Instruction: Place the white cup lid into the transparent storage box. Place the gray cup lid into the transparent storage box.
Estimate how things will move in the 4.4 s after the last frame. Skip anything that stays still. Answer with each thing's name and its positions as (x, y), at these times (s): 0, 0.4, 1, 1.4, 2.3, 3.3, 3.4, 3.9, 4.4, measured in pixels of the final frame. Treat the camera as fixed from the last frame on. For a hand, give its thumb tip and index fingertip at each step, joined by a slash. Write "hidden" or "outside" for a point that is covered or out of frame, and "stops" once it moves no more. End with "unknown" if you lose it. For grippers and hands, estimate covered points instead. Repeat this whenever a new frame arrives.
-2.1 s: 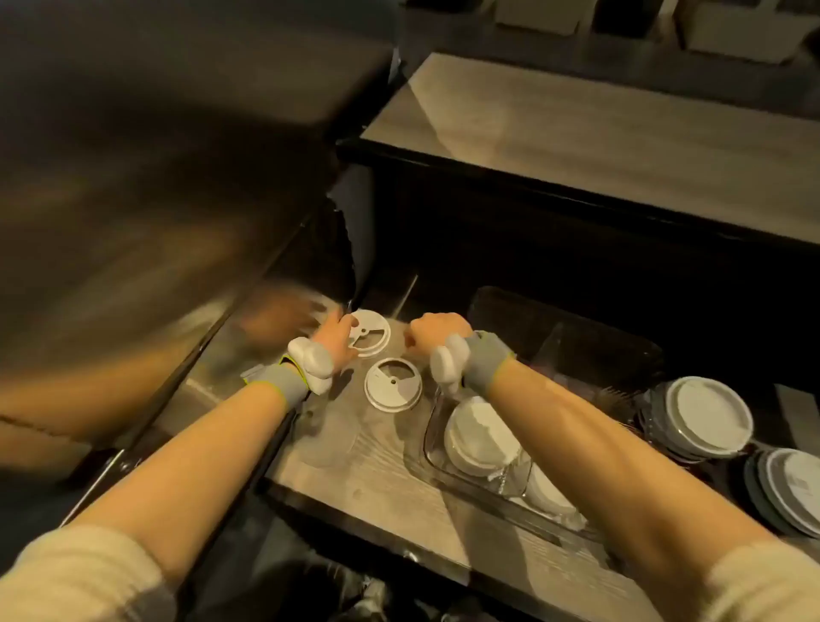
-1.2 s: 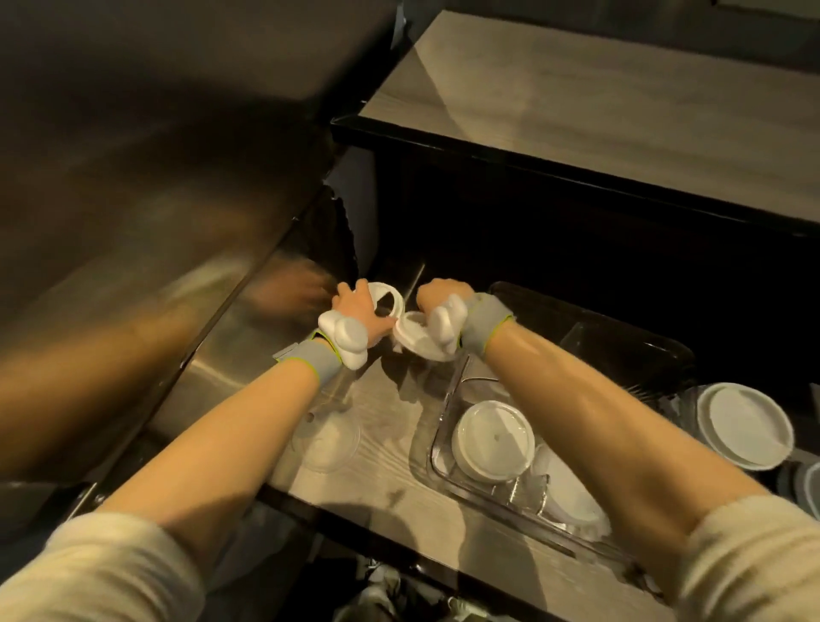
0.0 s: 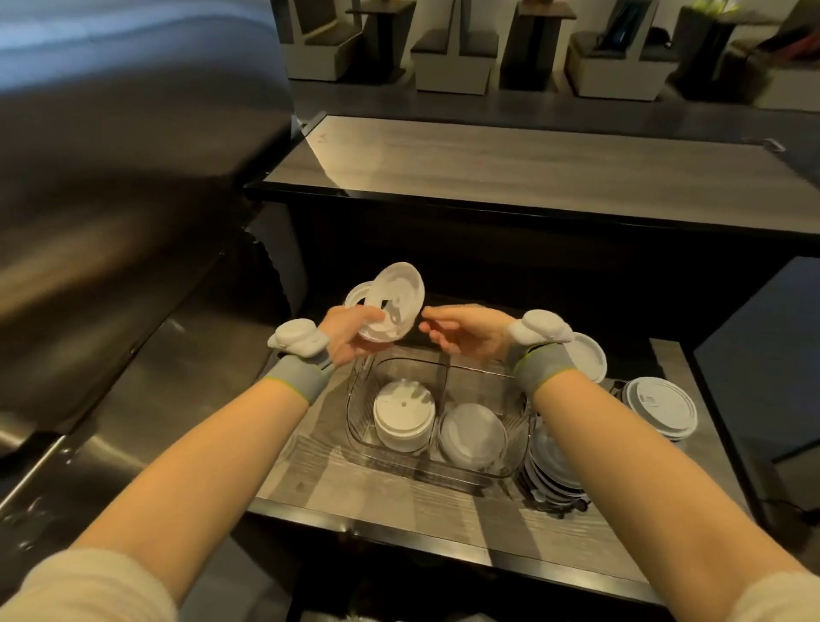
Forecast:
white cup lid: (366, 303) (395, 322) (400, 390) (400, 394) hidden hidden hidden hidden hidden
white cup lid: (395, 300) (399, 331) (401, 385) (400, 388) (397, 403) stops
translucent gray cup lid: (263, 438) (263, 438) (263, 438) (263, 438) (254, 439) (337, 324) (377, 325) (480, 425) (475, 436)
left hand: (386, 320)/(385, 315) (398, 330)/(405, 324) (373, 368)/(388, 354) (374, 392)/(382, 383) (285, 435)/(257, 399) (346, 345)/(313, 300) (384, 353)/(357, 303) (478, 451)/(475, 401) (497, 394)/(480, 376)
right hand: (426, 308)/(419, 318) (409, 318)/(404, 317) (416, 407)/(394, 363) (428, 408)/(400, 386) (316, 367)/(300, 366) (351, 299)/(356, 308) (385, 297)/(395, 312) (496, 385)/(504, 387) (554, 310)/(553, 321)

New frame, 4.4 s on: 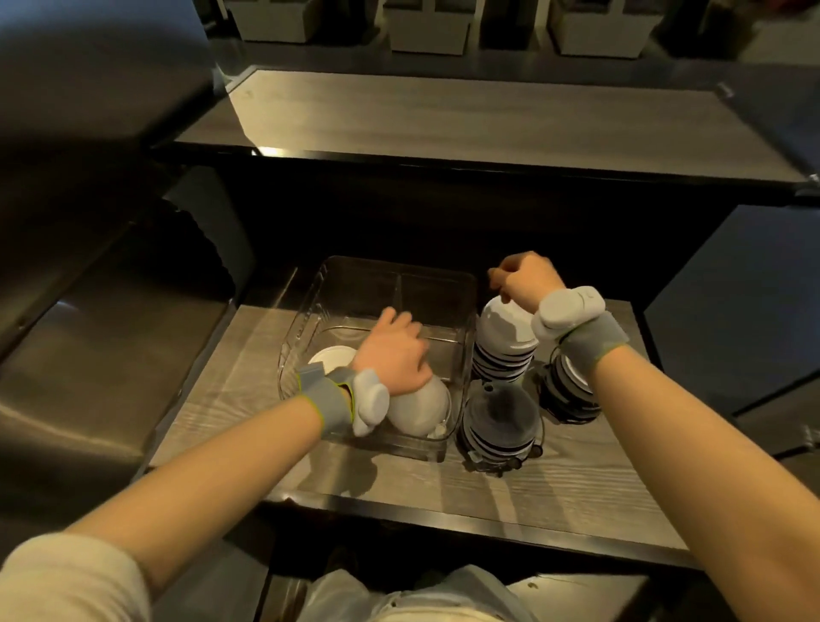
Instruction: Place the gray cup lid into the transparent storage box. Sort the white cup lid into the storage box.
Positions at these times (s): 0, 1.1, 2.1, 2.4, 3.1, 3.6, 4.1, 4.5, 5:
stack of mixed cup lids: (571, 389) (605, 375) (637, 269) (499, 237) (315, 258) (300, 258) (307, 244) (308, 244) (307, 255)
white sip cup lid: hidden (608, 357) (640, 246) (508, 214) (320, 233) (307, 209) (400, 249) (414, 328) (409, 340)
black cup lid: hidden hidden hidden hidden hidden (299, 234) (313, 223) stops
left hand: (431, 358)/(417, 342) (601, 395)/(586, 348) (644, 242)/(590, 248) (467, 183)/(525, 229) (299, 244)/(334, 256) (286, 242)/(316, 254) (289, 237)/(320, 246) (288, 236)/(316, 244) (294, 240)/(320, 250)
right hand: (489, 270)/(491, 282) (607, 347)/(593, 361) (648, 237)/(623, 253) (517, 203)/(491, 225) (334, 217)/(341, 200) (311, 214)/(335, 184) (401, 247)/(420, 244) (430, 333)/(434, 339) (304, 233)/(312, 203)

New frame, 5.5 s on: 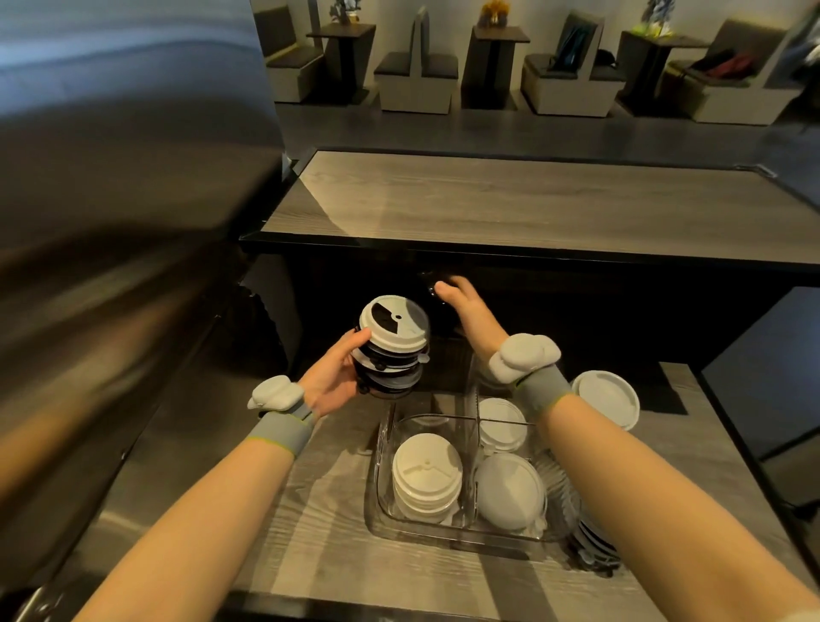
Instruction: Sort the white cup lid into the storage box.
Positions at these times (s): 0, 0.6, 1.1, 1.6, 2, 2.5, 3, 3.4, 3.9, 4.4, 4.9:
stack of mixed cup lids: (392, 346) (371, 336) (371, 344) (358, 347) (363, 355) (375, 369) (368, 359) (352, 350) (378, 353) (405, 361) (420, 375)
black cup lid: (436, 286) (423, 397) (430, 415) (430, 415) (430, 415) (430, 415) (430, 415) hidden hidden hidden hidden
white cup lid: (395, 321) (373, 314) (374, 319) (410, 335) (422, 462) stops
black cup lid: hidden hidden hidden (359, 323) (365, 330) (385, 339) (411, 308) (425, 391) (434, 413) stops
translucent gray cup lid: hidden hidden hidden hidden hidden hidden (368, 340) (350, 332) (380, 336) (442, 334) (513, 492)
black cup lid: hidden hidden hidden hidden hidden hidden hidden hidden hidden (406, 344) (421, 357)
left hand: (371, 334)/(385, 328) (344, 326)/(361, 323) (347, 332)/(358, 325) (337, 334)/(357, 332) (338, 340)/(363, 343) (353, 349)/(371, 343) (341, 342)/(360, 339) (321, 335)/(344, 337) (356, 332)/(374, 326) (381, 345)/(396, 337) (398, 360)/(410, 354)
right hand: (432, 288)/(435, 276) (444, 421)/(423, 381) (369, 337)/(372, 288) (403, 349)/(406, 308) (429, 497)/(413, 444) (376, 363)/(383, 306) (418, 310)/(414, 291) (429, 409)/(422, 376) (390, 342)/(393, 297) (443, 340)/(442, 304) (528, 511)/(495, 461)

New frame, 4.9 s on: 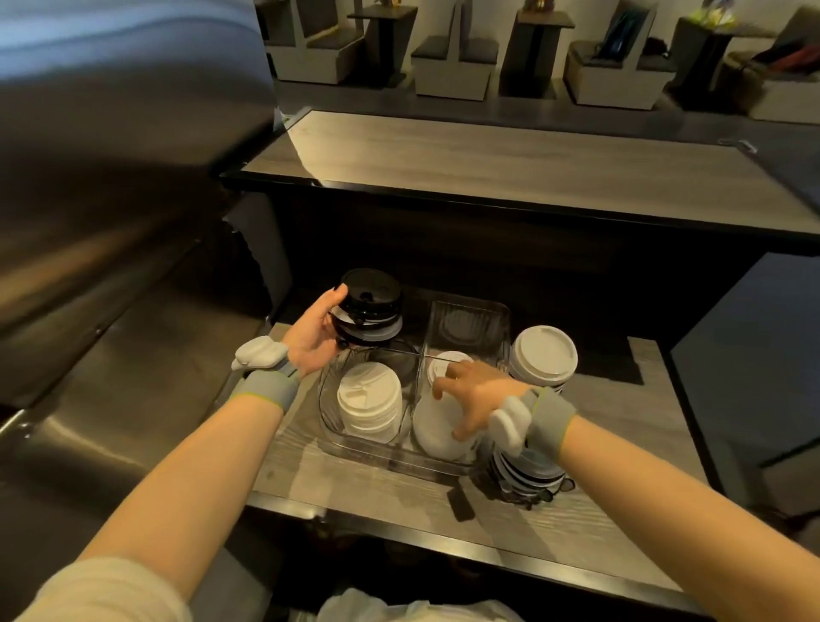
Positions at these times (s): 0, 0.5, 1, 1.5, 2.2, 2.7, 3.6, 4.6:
stack of mixed cup lids: (369, 307) (371, 322) (333, 302) (326, 295) (359, 311) (364, 313) (361, 321) (327, 317)
black cup lid: (370, 290) (377, 304) (404, 291) (394, 339) (398, 333) hidden hidden hidden
translucent gray cup lid: hidden hidden (332, 291) (327, 285) (376, 278) (441, 394) (445, 422) (445, 422)
white cup lid: hidden hidden hidden hidden (358, 302) (362, 302) (377, 301) (371, 387)
black cup lid: hidden hidden hidden hidden hidden hidden (362, 320) (347, 305)
left hand: (347, 289)/(363, 289) (350, 297)/(355, 290) (315, 287)/(327, 277) (311, 278)/(323, 268) (338, 285)/(353, 275) (348, 294)/(353, 283) (344, 289)/(360, 282) (315, 301)/(319, 281)
right hand: (452, 435)/(433, 393) (373, 320)/(381, 276) (388, 288)/(399, 276) (390, 321)/(386, 313) (378, 284)/(387, 263) (445, 418)/(437, 377) (374, 304)/(390, 273) (355, 336)/(368, 306)

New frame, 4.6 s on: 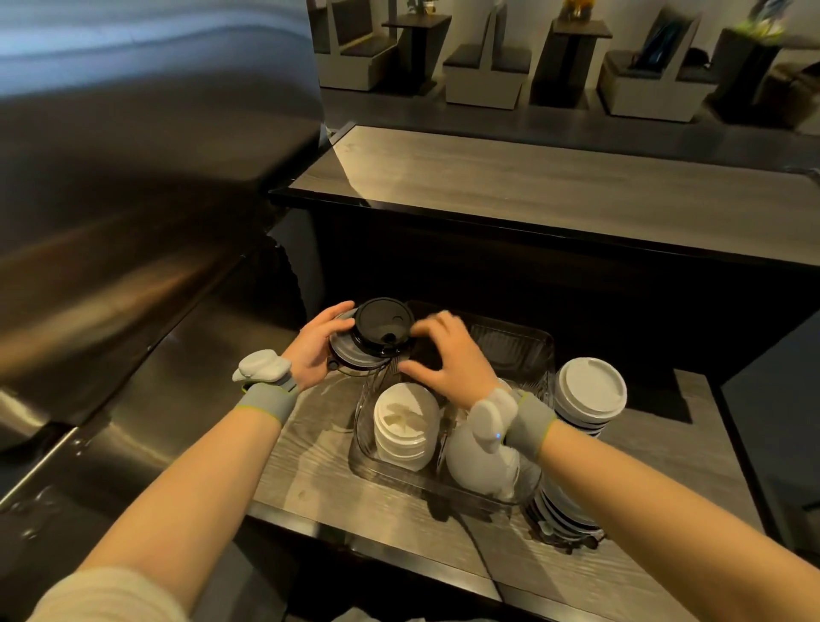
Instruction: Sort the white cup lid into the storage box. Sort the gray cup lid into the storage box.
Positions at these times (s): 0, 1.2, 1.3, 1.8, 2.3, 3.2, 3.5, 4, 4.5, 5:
stack of mixed cup lids: (365, 339) (376, 324) (388, 324) hidden hidden hidden hidden hidden hidden hidden
black cup lid: (383, 324) (426, 367) (426, 367) (426, 367) hidden hidden hidden hidden hidden hidden
translucent gray cup lid: (355, 345) (378, 320) (391, 320) (487, 338) (483, 443) (478, 450) stops
black cup lid: hidden hidden hidden (417, 321) (421, 333) (422, 341) (429, 360) stops
stack of mixed cup lids: (566, 513) (566, 513) (566, 513) (566, 513) (566, 513) (566, 513) (566, 513) (566, 513) (566, 513) (584, 498)
left hand: (354, 322)/(359, 301) (359, 299)/(374, 284) (375, 296)/(389, 285) (407, 302)/(414, 291) (411, 312)/(418, 301) (356, 291)/(362, 291) (366, 289)/(373, 288) (535, 350)/(538, 377) (606, 507)/(558, 546) (604, 505)/(549, 486)
right hand: (397, 363)/(410, 331) (380, 324)/(393, 280) (381, 339)/(398, 281) (481, 345)/(486, 314) (488, 467)/(467, 417) (417, 364)/(423, 328) (420, 354)/(428, 339) (584, 338)/(600, 374) (615, 444)/(609, 456) (582, 456)/(571, 476)

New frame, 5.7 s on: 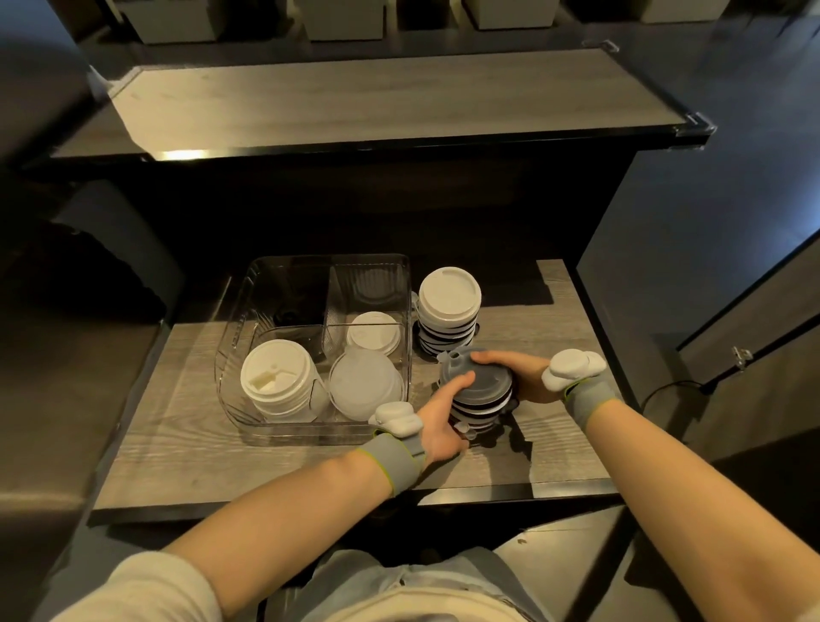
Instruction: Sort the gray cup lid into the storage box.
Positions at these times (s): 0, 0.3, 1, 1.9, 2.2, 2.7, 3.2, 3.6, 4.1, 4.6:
stack of mixed cup lids: (479, 395) (482, 365) (380, 244) (263, 234) (243, 244) (236, 254) (231, 268) (226, 270) (210, 259) (205, 253)
translucent gray cup lid: (479, 378) (484, 347) (386, 224) (271, 209) (255, 197) (323, 309) (354, 383) stops
black cup lid: hidden hidden hidden hidden (254, 225) (243, 232) (235, 246) (227, 247) (214, 216) (204, 224)
left hand: (479, 398)/(478, 388) (492, 339)/(487, 351) (363, 206)/(398, 230) (239, 226)/(277, 229) (216, 229)/(251, 228) (206, 243)/(241, 240) (199, 258)/(234, 254) (195, 257)/(229, 256) (176, 247)/(209, 247) (180, 238)/(211, 237)
right hand: (467, 357)/(458, 375) (477, 326)/(463, 349) (386, 205)/(369, 228) (255, 191)/(267, 180) (237, 206)/(259, 170) (311, 328)/(305, 278) (310, 355)/(332, 332) (203, 267)/(219, 203) (200, 229)/(219, 187) (187, 223)/(220, 186)

